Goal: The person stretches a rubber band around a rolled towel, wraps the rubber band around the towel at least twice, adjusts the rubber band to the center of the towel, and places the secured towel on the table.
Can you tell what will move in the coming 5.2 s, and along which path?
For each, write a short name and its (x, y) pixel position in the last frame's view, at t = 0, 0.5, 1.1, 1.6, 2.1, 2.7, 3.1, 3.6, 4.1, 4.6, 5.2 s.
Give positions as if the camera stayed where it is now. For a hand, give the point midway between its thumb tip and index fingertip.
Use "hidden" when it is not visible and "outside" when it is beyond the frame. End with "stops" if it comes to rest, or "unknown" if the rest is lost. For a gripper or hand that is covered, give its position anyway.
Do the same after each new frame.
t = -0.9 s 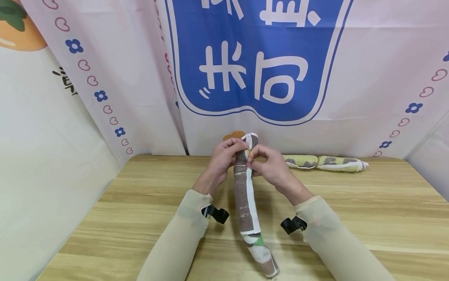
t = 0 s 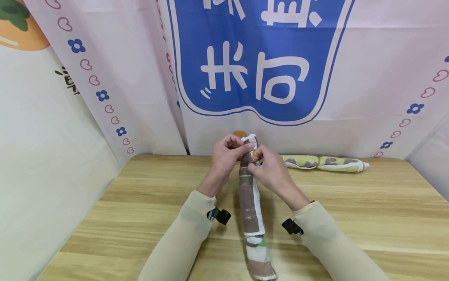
rolled brown patterned towel: (250, 205) (246, 206) (250, 206) (257, 205) (256, 203) (254, 204) (259, 202) (256, 197) (253, 202) (262, 200) (251, 196)
yellow rubber band: (251, 155) (250, 154) (246, 155) (246, 152) (249, 150) (242, 154) (246, 152) (250, 148) (253, 152) (247, 154) (252, 152)

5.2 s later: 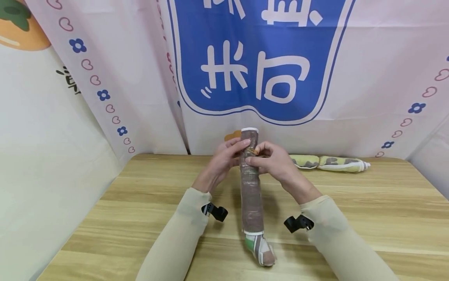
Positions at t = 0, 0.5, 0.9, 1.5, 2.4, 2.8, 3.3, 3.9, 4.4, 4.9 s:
rolled brown patterned towel: (251, 196) (253, 197) (254, 195) (258, 194) (261, 195) (254, 198) (264, 196) (263, 193) (254, 197) (257, 199)

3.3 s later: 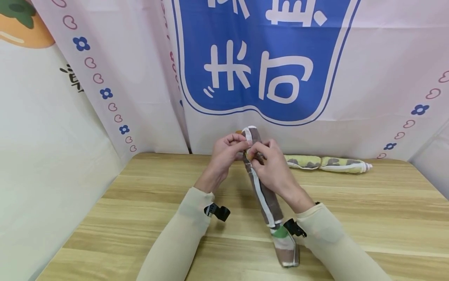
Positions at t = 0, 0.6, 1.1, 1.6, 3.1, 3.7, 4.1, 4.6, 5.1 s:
rolled brown patterned towel: (266, 196) (265, 193) (256, 197) (258, 198) (256, 197) (257, 193) (258, 191) (255, 190) (259, 192)

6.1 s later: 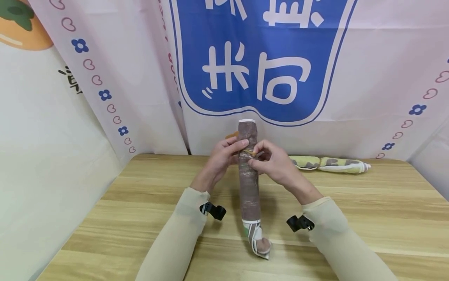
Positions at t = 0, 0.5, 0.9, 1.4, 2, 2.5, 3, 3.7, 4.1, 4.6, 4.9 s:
rolled brown patterned towel: (249, 188) (250, 188) (254, 186) (250, 186) (252, 186) (254, 184) (257, 182) (259, 187) (255, 186) (253, 184) (251, 183)

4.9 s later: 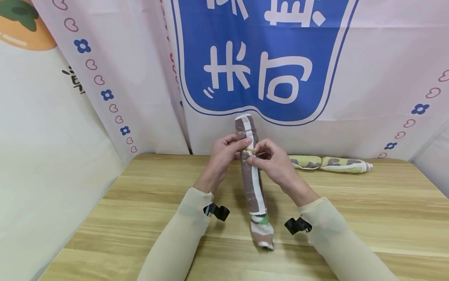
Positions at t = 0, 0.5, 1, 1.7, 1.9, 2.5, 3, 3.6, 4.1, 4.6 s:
right hand: (246, 156) (245, 160) (248, 158) (246, 159) (246, 160) (244, 161) (248, 156) (244, 159) (239, 162) (249, 155)

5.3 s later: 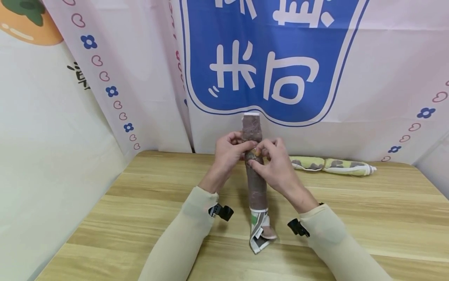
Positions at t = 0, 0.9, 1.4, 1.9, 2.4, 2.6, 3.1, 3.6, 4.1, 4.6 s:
left hand: (245, 141) (243, 136) (244, 138) (244, 141) (243, 136) (243, 132) (245, 136) stops

